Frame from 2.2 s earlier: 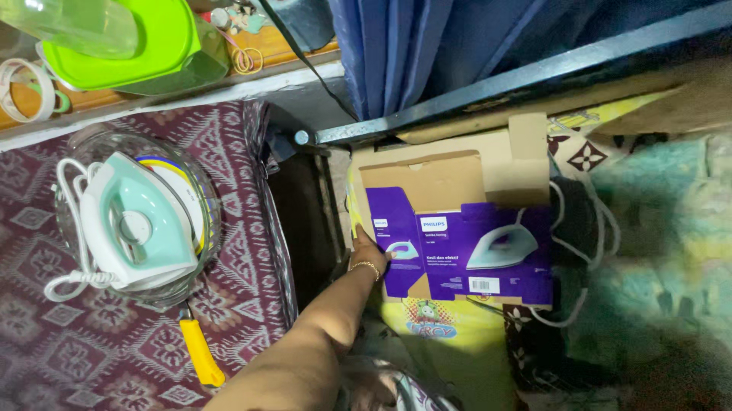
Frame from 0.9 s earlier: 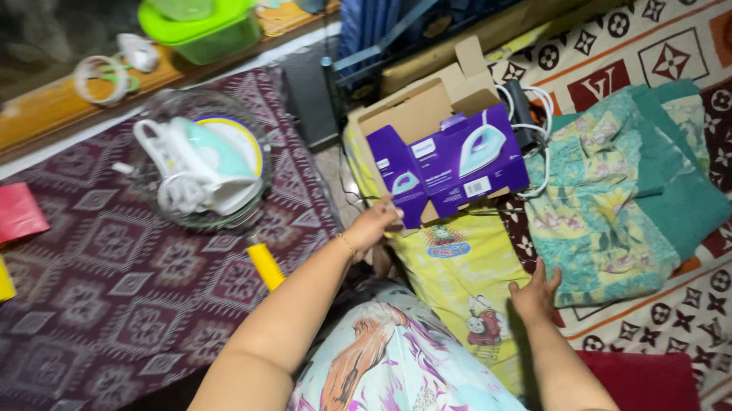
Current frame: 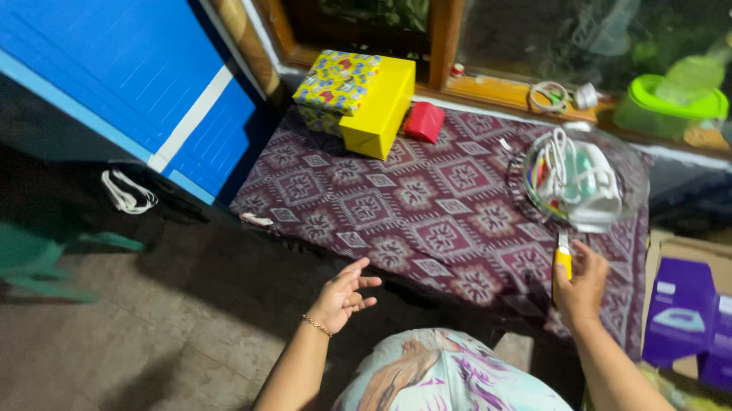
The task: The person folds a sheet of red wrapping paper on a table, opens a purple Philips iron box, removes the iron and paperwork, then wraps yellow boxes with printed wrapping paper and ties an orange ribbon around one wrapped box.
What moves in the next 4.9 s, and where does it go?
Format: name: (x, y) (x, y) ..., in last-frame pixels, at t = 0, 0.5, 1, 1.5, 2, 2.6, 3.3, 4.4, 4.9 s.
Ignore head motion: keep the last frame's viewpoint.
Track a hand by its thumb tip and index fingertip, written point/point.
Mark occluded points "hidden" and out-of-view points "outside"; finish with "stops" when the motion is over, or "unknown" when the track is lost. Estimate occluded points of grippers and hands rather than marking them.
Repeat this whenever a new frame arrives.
flat yellow cartoon-print gift box: (337, 82) (337, 82) (337, 82) (337, 83) (355, 134) (389, 219) (292, 191) (300, 198) (298, 194)
plain yellow wrapped box: (382, 108) (382, 108) (382, 108) (382, 108) (382, 108) (382, 108) (382, 108) (396, 117) (401, 172)
left hand: (354, 271)/(365, 260) (344, 223)/(355, 219) (344, 128)/(346, 132) (357, 120)/(357, 122) (341, 184)/(354, 176) (377, 214)/(380, 222) (276, 188)/(275, 197) (282, 200)/(278, 203) (280, 193)/(275, 197)
right hand: (556, 261)/(573, 241) (447, 241)/(437, 229) (426, 240)/(429, 232) (451, 257)/(453, 249) (446, 223)/(447, 212) (431, 245)/(431, 243) (427, 222)/(428, 216) (398, 167)/(433, 132) (409, 226)/(441, 189)

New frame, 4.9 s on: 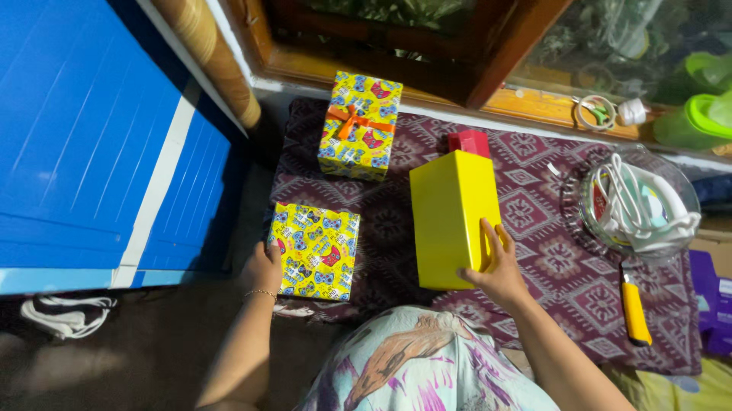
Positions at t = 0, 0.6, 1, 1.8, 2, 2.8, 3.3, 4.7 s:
tall yellow cartoon-print gift box: (360, 126) (360, 126) (363, 124) (324, 151) (289, 166) (337, 235) (482, 256) (504, 268)
plain yellow wrapped box: (455, 219) (452, 219) (444, 157) (435, 143) (421, 141) (354, 132) stops
orange ribbon: (353, 120) (353, 120) (374, 127) (327, 134) (290, 158) (341, 230) (510, 260) (523, 284)
left hand: (276, 242)/(264, 244) (336, 162)/(328, 146) (356, 129)/(363, 106) (321, 144)/(307, 147) (284, 170)/(273, 169) (323, 239)/(313, 239) (483, 258)/(474, 254) (489, 277)/(496, 258)
right hand: (461, 273)/(486, 222) (438, 275)/(467, 226) (412, 225)/(438, 179) (407, 211)/(432, 160) (395, 207)/(419, 156) (427, 232)/(416, 221) (501, 276)/(497, 253) (531, 318)/(531, 327)

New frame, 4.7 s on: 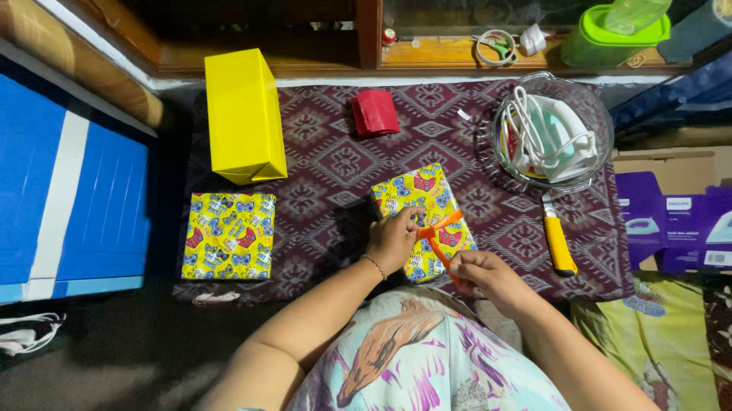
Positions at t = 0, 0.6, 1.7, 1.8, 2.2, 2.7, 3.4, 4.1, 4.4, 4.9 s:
orange ribbon: (433, 234) (433, 236) (429, 239) (430, 238) (420, 232) (440, 226) (421, 231) (436, 230) (435, 230) (419, 216)
left hand: (416, 234)/(421, 214) (414, 234)/(410, 234) (417, 244)/(409, 240) (417, 243)/(409, 239) (418, 241)/(411, 228) (423, 245)/(416, 243) (418, 246)/(415, 236) (419, 238)/(409, 239) (418, 237)/(413, 232) (412, 221)/(412, 216)
right hand: (456, 266)/(456, 275) (447, 235)/(438, 218) (439, 244)/(430, 228) (437, 242)/(430, 228) (432, 228)/(429, 225) (469, 190)/(462, 190) (440, 241)/(440, 230) (427, 264)/(418, 250) (437, 245)/(436, 232) (433, 228)/(428, 207)

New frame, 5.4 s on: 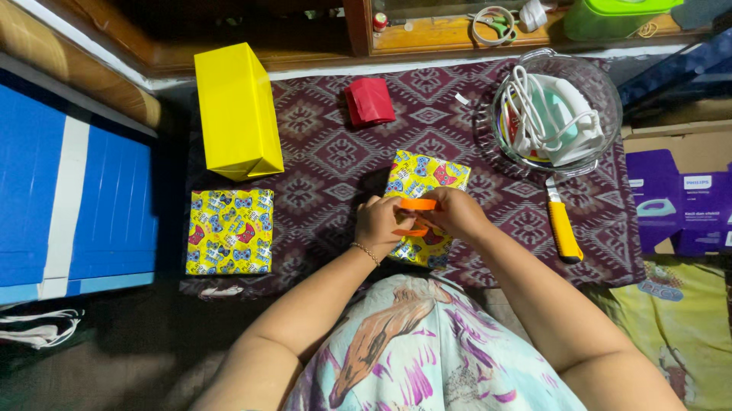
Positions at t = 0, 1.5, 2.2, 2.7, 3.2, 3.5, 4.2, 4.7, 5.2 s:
orange ribbon: (416, 210) (422, 206) (405, 191) (401, 188) (399, 195) (406, 199) (400, 199) (406, 201) (416, 209)
right hand: (421, 217)/(418, 204) (430, 197)/(444, 186) (419, 222)/(417, 212) (417, 223)/(417, 212) (415, 227)/(415, 210) (422, 223)/(424, 212) (413, 223)/(415, 213) (415, 221)/(417, 210) (419, 214)/(420, 204)

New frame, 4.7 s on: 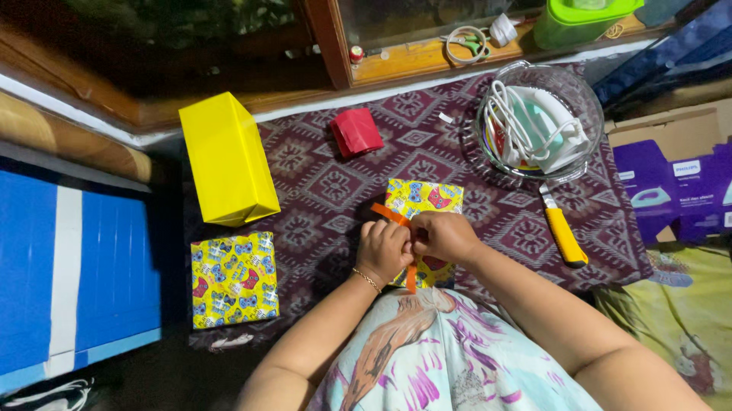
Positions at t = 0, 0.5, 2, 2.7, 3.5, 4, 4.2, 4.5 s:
orange ribbon: (404, 226) (415, 233) (416, 237) (484, 244) (289, 250) (267, 209) (256, 195) (396, 166)
left hand: (409, 244)/(404, 241) (409, 240)/(407, 231) (402, 241)/(401, 230) (331, 258)/(324, 257) (201, 257)/(203, 261) (96, 199)/(130, 207) outside/(12, 156) (160, 132)/(178, 138)
right hand: (415, 244)/(416, 233) (418, 237)/(418, 226) (426, 215)/(427, 197) (553, 228)/(570, 220) (442, 242)/(463, 211) (351, 262)/(337, 223) (358, 239)/(349, 246) (528, 184)/(512, 196)

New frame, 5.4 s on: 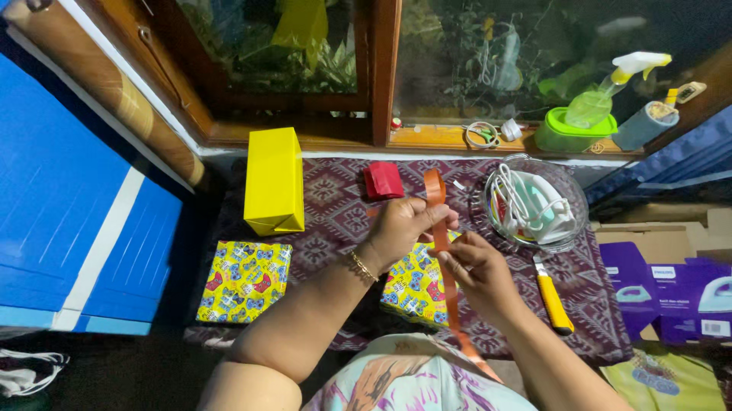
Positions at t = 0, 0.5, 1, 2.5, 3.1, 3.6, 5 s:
orange ribbon: (441, 234) (425, 200) (431, 250) (407, 235) (408, 277) (418, 249) (424, 234)
left hand: (444, 207)/(455, 215) (429, 205)/(439, 225) (431, 270)/(415, 290) (368, 236)/(356, 243) (389, 271)/(378, 268) (419, 260)/(420, 228) (315, 236)/(312, 231)
right hand: (440, 258)/(437, 258) (446, 268)/(446, 259) (446, 274)/(443, 264) (432, 303)/(443, 234) (412, 289)/(411, 275) (439, 260)/(429, 242) (544, 241)/(541, 242)

